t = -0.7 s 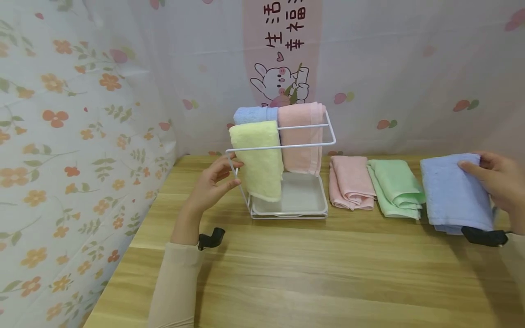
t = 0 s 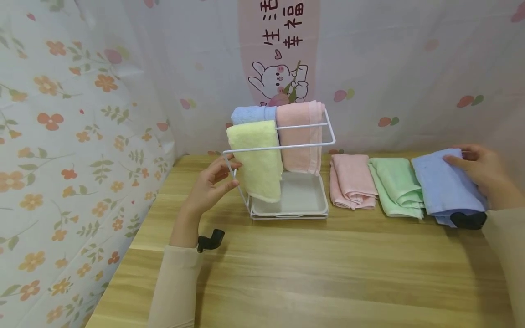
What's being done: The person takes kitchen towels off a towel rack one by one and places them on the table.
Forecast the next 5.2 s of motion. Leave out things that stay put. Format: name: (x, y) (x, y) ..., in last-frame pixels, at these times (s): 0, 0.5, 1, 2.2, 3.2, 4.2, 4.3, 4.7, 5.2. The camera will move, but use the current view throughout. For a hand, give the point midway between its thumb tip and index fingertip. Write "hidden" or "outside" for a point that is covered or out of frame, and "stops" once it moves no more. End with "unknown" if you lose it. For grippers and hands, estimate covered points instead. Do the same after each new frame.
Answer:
light blue towel: (448, 187) (450, 189) (448, 192) (465, 200) stops
right hand: (455, 146) (457, 158) (449, 185) (406, 159) (306, 121) (271, 135) (271, 135) (272, 131) (272, 125)

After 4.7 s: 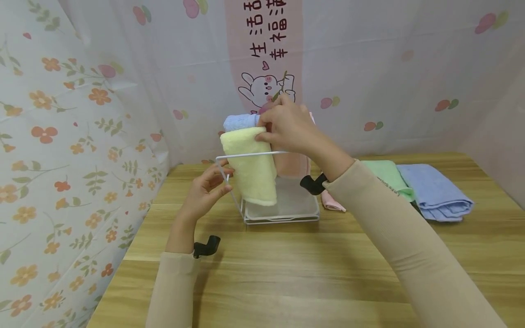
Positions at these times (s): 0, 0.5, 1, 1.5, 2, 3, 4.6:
yellow towel: (251, 165) (252, 161) (251, 156) (256, 151) (270, 145) (310, 110) (379, 143)
right hand: (261, 137) (261, 131) (260, 124) (272, 119) (298, 115) (357, 96) (428, 121)

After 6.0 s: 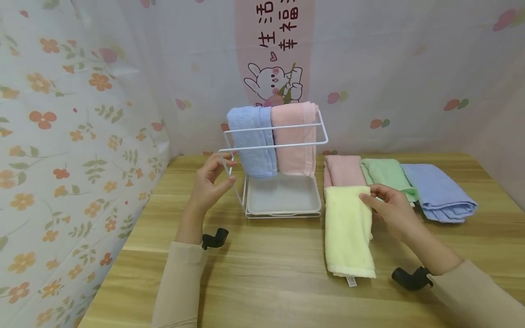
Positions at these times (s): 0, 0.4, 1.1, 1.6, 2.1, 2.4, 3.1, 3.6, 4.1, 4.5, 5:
right hand: (364, 194) (366, 193) (356, 212) (362, 213) (365, 219) (368, 225) (374, 193) (357, 150) (325, 111) (310, 109) (307, 114)

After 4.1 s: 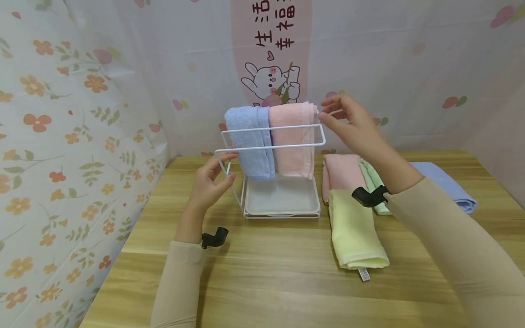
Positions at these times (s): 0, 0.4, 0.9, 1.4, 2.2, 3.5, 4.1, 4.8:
pink towel: (293, 139) (293, 139) (293, 140) (295, 136) (293, 129) (319, 100) (353, 79) (392, 75)
right hand: (323, 111) (307, 109) (305, 114) (306, 108) (308, 101) (353, 82) (393, 70) (435, 66)

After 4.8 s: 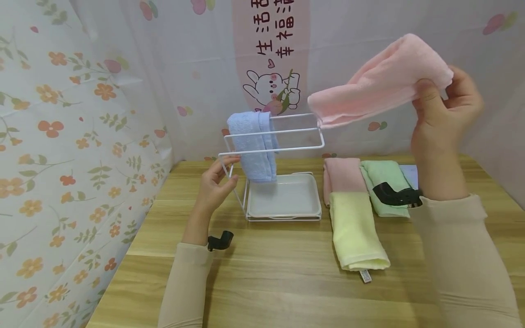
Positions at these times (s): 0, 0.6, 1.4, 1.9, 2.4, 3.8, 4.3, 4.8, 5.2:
pink towel: (386, 80) (391, 108) (403, 169) (399, 191) (387, 203) (397, 225) (401, 231) stops

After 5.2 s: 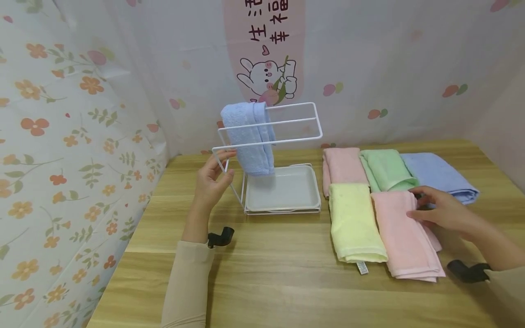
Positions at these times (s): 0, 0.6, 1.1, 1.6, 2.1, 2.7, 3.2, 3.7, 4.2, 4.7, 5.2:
pink towel: (407, 234) (398, 244) stops
right hand: (411, 204) (413, 197) (415, 177) (390, 156) (355, 124) (306, 93) (270, 101) (257, 104) (252, 112) (253, 113) (261, 112)

